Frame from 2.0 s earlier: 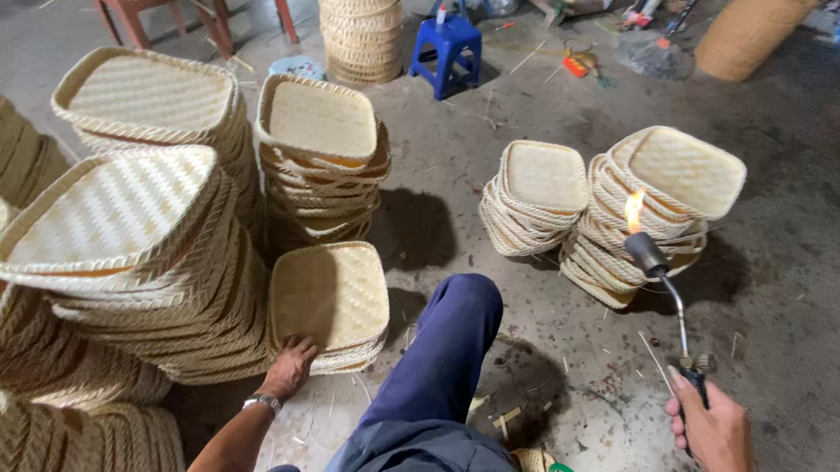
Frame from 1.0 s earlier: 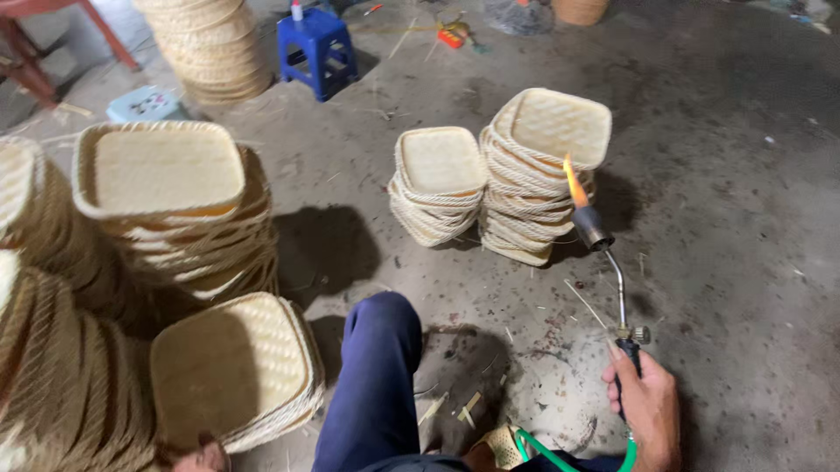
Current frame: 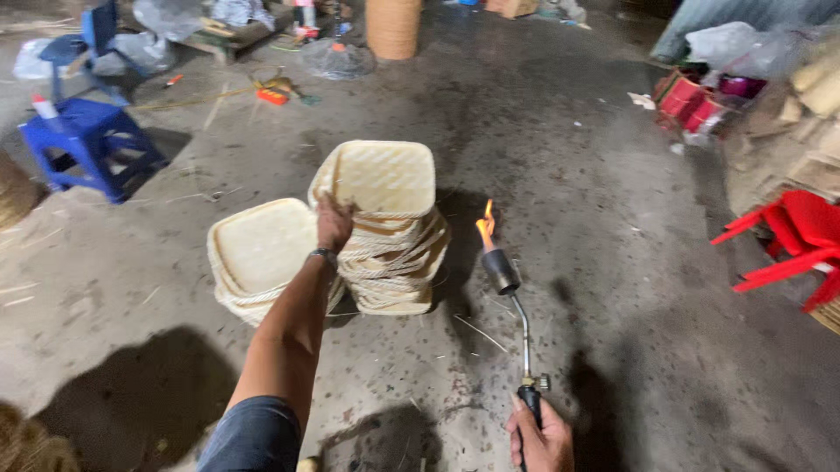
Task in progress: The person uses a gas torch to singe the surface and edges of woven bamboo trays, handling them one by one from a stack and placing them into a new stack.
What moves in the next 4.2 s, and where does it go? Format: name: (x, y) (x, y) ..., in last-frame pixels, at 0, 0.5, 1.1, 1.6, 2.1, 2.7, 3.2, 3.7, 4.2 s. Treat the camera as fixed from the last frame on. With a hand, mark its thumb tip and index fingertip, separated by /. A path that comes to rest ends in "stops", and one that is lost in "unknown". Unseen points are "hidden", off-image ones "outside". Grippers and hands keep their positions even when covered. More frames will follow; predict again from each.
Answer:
gas torch with green hose: (526, 341) (519, 346) (506, 342) (504, 345) (401, 405) (381, 416) (422, 415) (458, 408) (486, 394)
woven bamboo tray: (383, 178) (386, 177) (389, 192) (362, 192) (220, 227) (160, 267) (194, 282) (245, 290) (272, 318)
left hand: (354, 202)/(343, 197) (350, 198)/(338, 211) (351, 211)/(343, 217) (336, 244)/(338, 238) (240, 320)/(242, 324) (194, 367)/(196, 346) (184, 366)/(190, 347) (192, 357)/(196, 336) (193, 365)/(196, 340)
right hand: (516, 399)/(513, 421) (509, 407)/(505, 412) (497, 402)/(493, 406) (498, 408)/(496, 421) outside outside outside outside outside

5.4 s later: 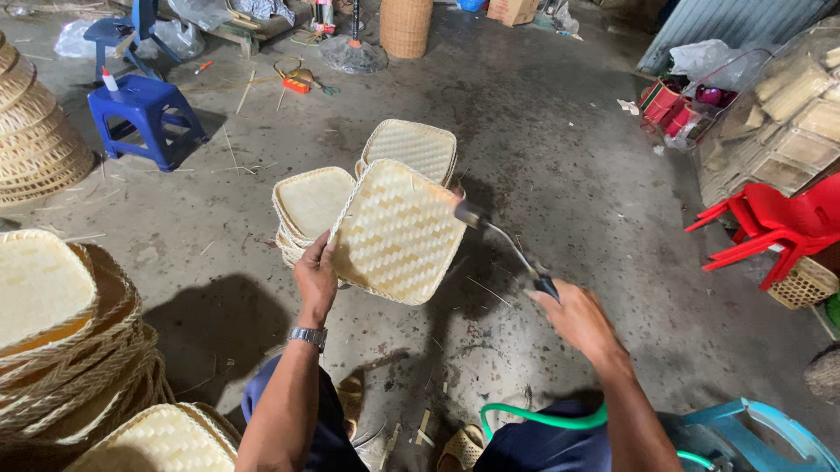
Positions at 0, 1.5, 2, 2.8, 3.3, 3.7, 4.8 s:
gas torch with green hose: (516, 248) (484, 277) (530, 226) (502, 264) (436, 325) (443, 325) (490, 303)
woven bamboo tray: (398, 232) (381, 218) (434, 262) (419, 299) (373, 246) (311, 225) (345, 242)
left hand: (331, 245)/(328, 232) (326, 264)/(328, 259) (384, 318)/(378, 310) (355, 273)/(367, 280) (306, 270)/(315, 266) (257, 274)/(267, 267) (270, 254)/(282, 253)
right hand: (531, 292)/(541, 302) (502, 333)/(503, 343) (505, 276)/(513, 286) (514, 313)/(523, 314) (464, 362)/(475, 359) (462, 373)/(477, 369) (511, 342)/(526, 347)

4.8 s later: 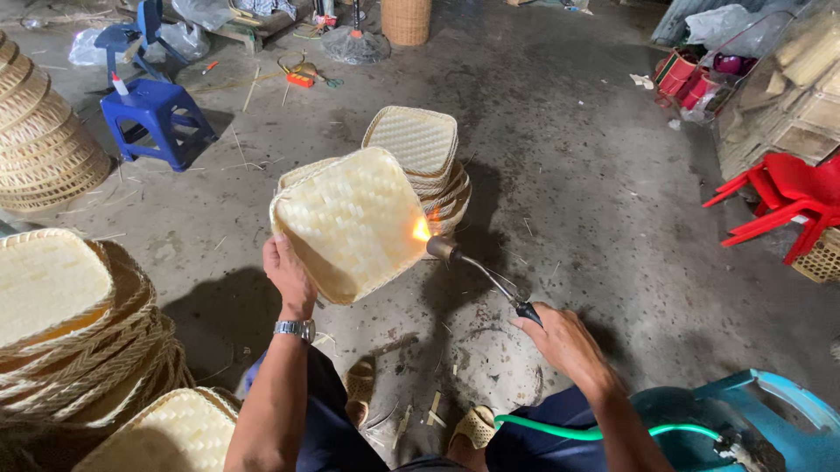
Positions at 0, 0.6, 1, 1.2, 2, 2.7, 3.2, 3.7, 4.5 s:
gas torch with green hose: (495, 279) (505, 248) (512, 248) (521, 226) (505, 265) (463, 300) (459, 287) (475, 265) (524, 252)
woven bamboo tray: (352, 224) (380, 247) (392, 250) (407, 260) (398, 254) (351, 245) (369, 247) (369, 267) (372, 250)
left hand: (280, 237)/(292, 236) (317, 219)/(325, 222) (348, 220)/(347, 217) (378, 230)/(377, 219) (366, 237)/(365, 228) (343, 245)/(347, 236) (356, 260)/(365, 250) (345, 276)/(357, 265) (292, 263)/(310, 251)
right hand: (516, 317)/(532, 323) (523, 291)/(534, 294) (523, 292)/(530, 299) (515, 289)/(531, 293) (517, 325)/(522, 332) (489, 347)/(499, 358) (485, 332)/(497, 344) (499, 310)/(508, 321) (553, 297)/(566, 316)

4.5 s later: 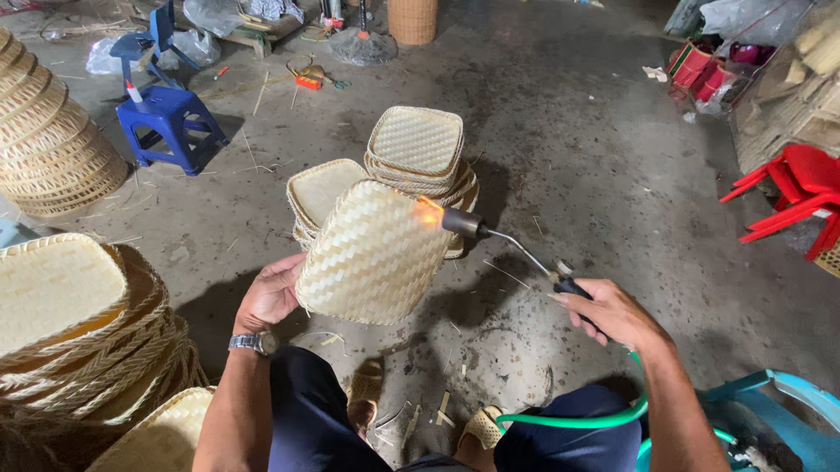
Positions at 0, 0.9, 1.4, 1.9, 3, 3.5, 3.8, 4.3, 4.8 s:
gas torch with green hose: (528, 253) (512, 284) (503, 268) (469, 236) (452, 273) (501, 268) (488, 232) (496, 242) (494, 232)
woven bamboo tray: (375, 253) (352, 212) (365, 223) (395, 238) (362, 218) (351, 216) (381, 227) (292, 245) (171, 361)
left hand: (296, 267)/(313, 256) (281, 239)/(296, 220) (299, 246)/(314, 231) (343, 250)/(353, 237) (323, 241)/(325, 222) (288, 239)/(304, 222) (326, 245)/(336, 232) (259, 231)/(269, 223) (210, 400)/(203, 388)
right hand: (557, 298)/(571, 318) (546, 330)/(560, 345) (529, 311)/(542, 326) (496, 276)/(512, 291) (483, 314)/(499, 324) (530, 309)/(543, 324) (506, 276)/(518, 290) (520, 290)/(527, 300) (514, 278)/(526, 291)

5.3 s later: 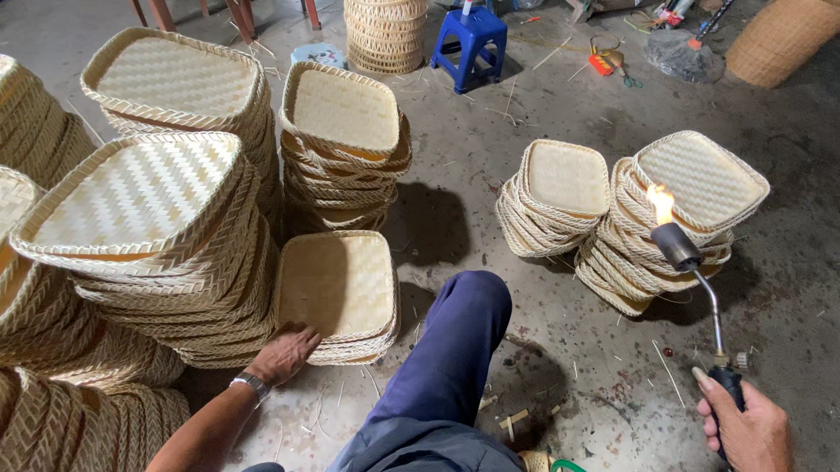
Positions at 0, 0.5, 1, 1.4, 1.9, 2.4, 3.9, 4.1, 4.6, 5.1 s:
gas torch with green hose: (717, 324) (757, 346) (808, 374) (806, 367) (782, 371) (762, 342) (754, 341) (749, 350) (744, 349) (762, 344)
woven bamboo tray: (336, 286) (372, 258) stops
woven bamboo tray: (701, 178) (701, 178) (701, 178) (701, 178) (704, 180) (688, 161) (646, 179) (637, 183) (624, 213) (621, 228)
left hand: (308, 341)/(321, 328) (316, 339)/(319, 328) (540, 233)/(549, 218) (666, 220)/(670, 206) (681, 194)/(656, 189) (647, 194)/(636, 198) (571, 216)/(567, 211) (561, 207)/(562, 200) (554, 204)/(551, 198) (550, 204)/(552, 201)
right hand: (700, 379)/(702, 400) (728, 405)/(718, 418) (756, 416)/(741, 423) (757, 401)/(739, 410) (741, 398)/(729, 408) (732, 378)/(718, 383) (735, 399)/(741, 406) (736, 408)/(744, 417) (733, 412)/(742, 427) (754, 408)/(762, 423)

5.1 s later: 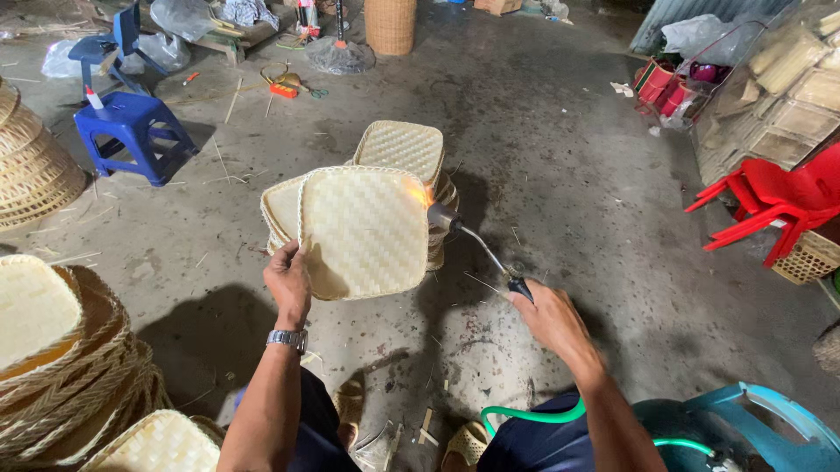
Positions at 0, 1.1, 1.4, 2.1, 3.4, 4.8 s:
gas torch with green hose: (488, 250) (458, 243) (499, 288) (423, 216) (495, 193) (461, 281)
woven bamboo tray: (364, 232) (381, 256) (367, 251) (396, 300) (412, 258) (321, 208)
left hand: (302, 248)/(302, 243) (318, 253)/(318, 242) (300, 251)/(300, 242) (385, 272)/(401, 260) (355, 297)/(363, 290) (299, 271)/(301, 272)
right hand: (512, 295)/(522, 298) (478, 286)/(490, 289) (520, 331)/(528, 335) (442, 278)/(463, 256) (496, 246)/(505, 259) (489, 323)/(500, 333)

